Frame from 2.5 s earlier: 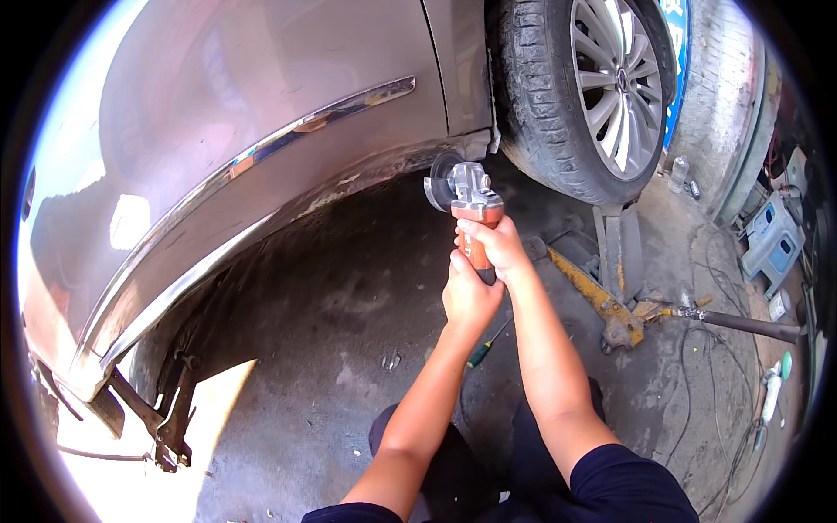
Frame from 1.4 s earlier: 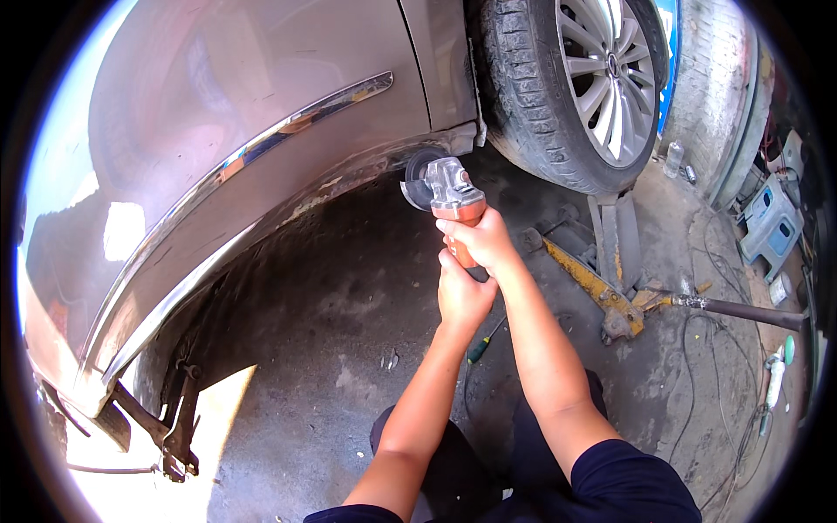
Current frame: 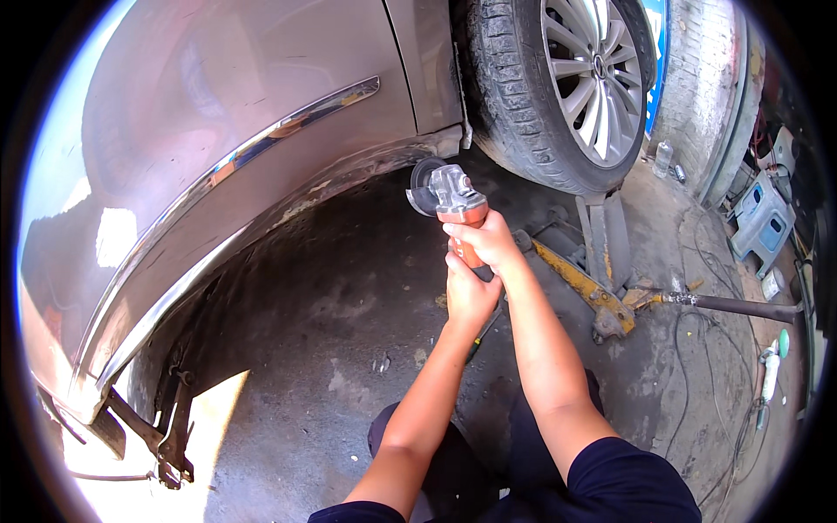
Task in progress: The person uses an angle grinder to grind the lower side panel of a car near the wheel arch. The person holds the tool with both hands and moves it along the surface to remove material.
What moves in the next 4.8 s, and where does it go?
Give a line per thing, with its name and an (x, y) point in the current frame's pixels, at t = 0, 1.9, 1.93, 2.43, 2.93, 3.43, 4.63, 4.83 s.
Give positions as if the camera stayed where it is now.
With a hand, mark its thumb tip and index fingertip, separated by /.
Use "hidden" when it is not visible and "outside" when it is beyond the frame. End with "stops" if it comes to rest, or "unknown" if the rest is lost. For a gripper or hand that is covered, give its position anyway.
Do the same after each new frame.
orange and silver angle grinder: (458, 211) (456, 202) (455, 203) (451, 207) (441, 199) (463, 209) (444, 204) (445, 204)
left hand: (502, 265)/(462, 254) (503, 255)/(457, 240) (502, 256)/(457, 241) (508, 262)/(463, 242) (505, 262)/(457, 231) (508, 279)/(468, 254) (492, 262)/(453, 242) (492, 264)/(452, 242)
right hand: (447, 228)/(447, 216) (447, 224)/(445, 205) (446, 225)/(445, 206) (436, 227)/(457, 214) (426, 222)/(453, 209) (444, 231)/(457, 220) (426, 225)/(449, 208) (427, 226)/(450, 209)

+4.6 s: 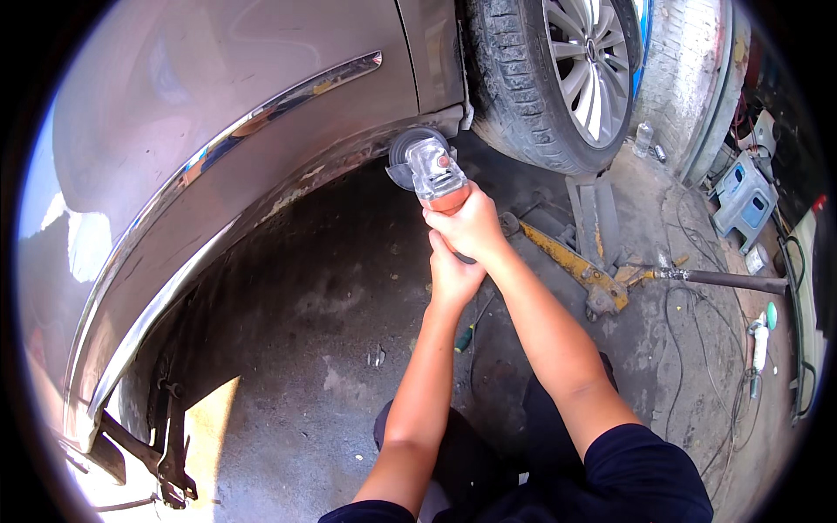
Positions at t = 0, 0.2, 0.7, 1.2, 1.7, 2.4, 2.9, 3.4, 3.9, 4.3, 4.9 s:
orange and silver angle grinder: (441, 187) (442, 186) (437, 184) (445, 193) (444, 184) (442, 184) (446, 182) (443, 185) (446, 184) (457, 178) (456, 188)
left hand: (494, 244)/(450, 225) (493, 246)/(450, 226) (495, 243)/(449, 223) (498, 251)/(454, 229) (496, 245)/(453, 227) (490, 244)/(447, 228) (492, 245)/(449, 229) (486, 247)/(442, 231) (496, 254)/(464, 213) (506, 248)/(470, 208) (506, 250)/(465, 225)
right hand: (425, 209)/(445, 191) (425, 210)/(446, 192) (422, 211)/(443, 191) (429, 212)/(450, 197) (427, 206)/(445, 189) (425, 206)/(438, 193) (429, 204)/(443, 190) (428, 207)/(429, 193) (429, 210)/(460, 198) stops

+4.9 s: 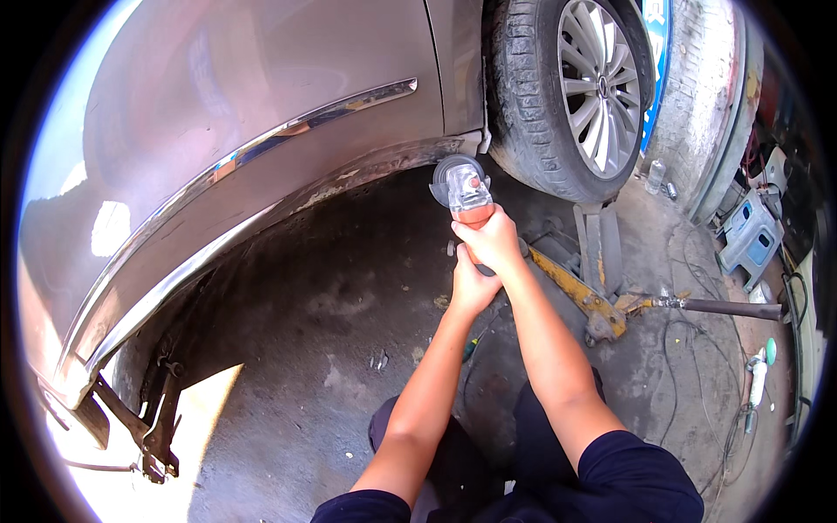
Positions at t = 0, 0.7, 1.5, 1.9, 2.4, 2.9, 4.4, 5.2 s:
orange and silver angle grinder: (471, 205) (472, 222) (472, 234) (434, 223) (437, 215) (434, 215) (435, 214) (441, 216)
left hand: (511, 265)/(476, 240) (518, 294)/(492, 250) (471, 303)/(440, 268) (438, 293)/(404, 253) (445, 285)/(408, 249) (447, 285)/(408, 251) (447, 283)/(409, 247) (444, 281)/(409, 242)
right hand: (454, 223)/(477, 212) (454, 246)/(484, 231) (451, 242)/(453, 232) (435, 231)/(420, 221) (442, 222)/(426, 214) (438, 224)/(420, 214) (439, 223)/(419, 211) (449, 220)/(426, 211)

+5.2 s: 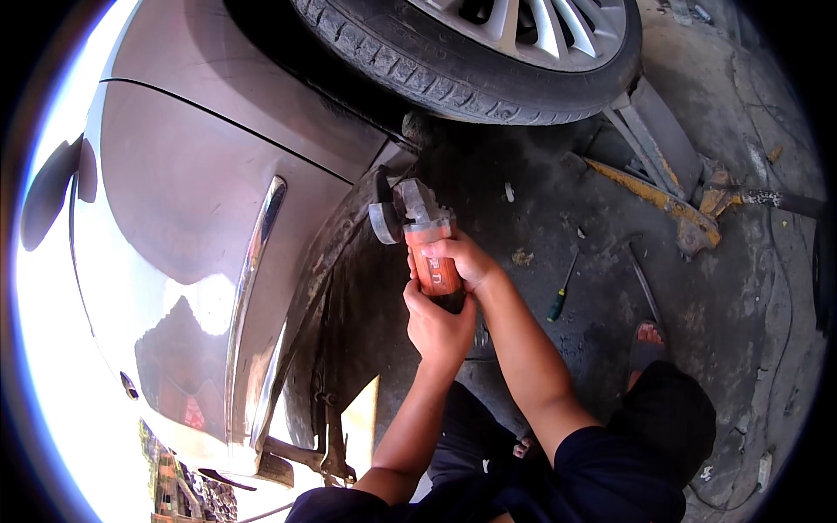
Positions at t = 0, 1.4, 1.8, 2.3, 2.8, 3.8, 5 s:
left hand: (467, 292)/(412, 276) (462, 295)/(409, 279) (461, 294)/(408, 278) (463, 294)/(410, 278) (467, 294)/(416, 273) (452, 299)/(402, 281) (450, 307)/(404, 287)

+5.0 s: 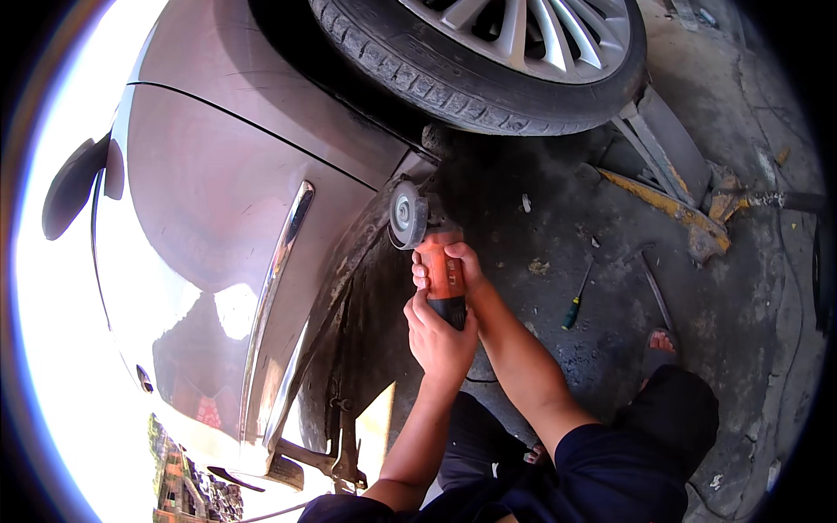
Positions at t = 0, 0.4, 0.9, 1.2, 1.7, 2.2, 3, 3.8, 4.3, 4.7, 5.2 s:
orange and silver angle grinder: (437, 246) (438, 246) (447, 242) (440, 243) (437, 242) (454, 254) (458, 225) (462, 220) (461, 220) (459, 221) (456, 228)
left hand: (465, 310)/(423, 290) (469, 311)/(426, 290) (478, 308)/(433, 286) (474, 308)/(430, 287) (481, 303)/(435, 287) (525, 304)/(488, 266) (542, 284)/(505, 246) (548, 284)/(513, 241) (546, 279)/(508, 241) (544, 283)/(507, 243) (539, 285)/(498, 243)
right hand: (450, 249)/(419, 252) (451, 249)/(420, 252) (462, 244)/(429, 248) (454, 247)/(424, 250) (429, 264)/(425, 251) (441, 284)/(464, 256) (444, 264)/(466, 229) (447, 259)/(475, 225) (453, 258)/(478, 222) (446, 262)/(471, 227) (446, 265)/(469, 227)

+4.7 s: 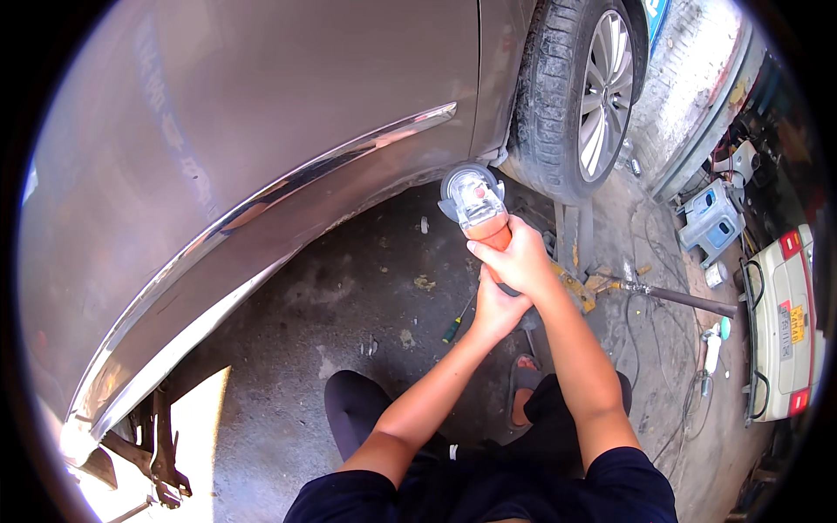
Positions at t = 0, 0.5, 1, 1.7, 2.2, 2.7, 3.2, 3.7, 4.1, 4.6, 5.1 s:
orange and silver angle grinder: (483, 218) (479, 223) (458, 249) (453, 252) (449, 217) (454, 212) (437, 210) (441, 212) (438, 214) (436, 215) (424, 217)
left hand: (538, 288)/(501, 252) (537, 288)/(498, 249) (497, 313)/(462, 287) (487, 305)/(455, 279) (496, 270)/(467, 242) (495, 267)/(457, 235) (467, 266)/(432, 247) (472, 265)/(439, 250) (473, 265)/(438, 250) (475, 264)/(438, 248) (470, 265)/(430, 247)
right hand: (472, 247)/(491, 228) (469, 250)/(489, 227) (443, 272)/(456, 256) (458, 281)/(459, 254) (446, 245)/(459, 224) (447, 241)/(460, 216) (427, 239)/(432, 217) (432, 237)/(439, 217) (430, 238)/(438, 217) (428, 242)/(437, 218) (419, 245)/(427, 220)

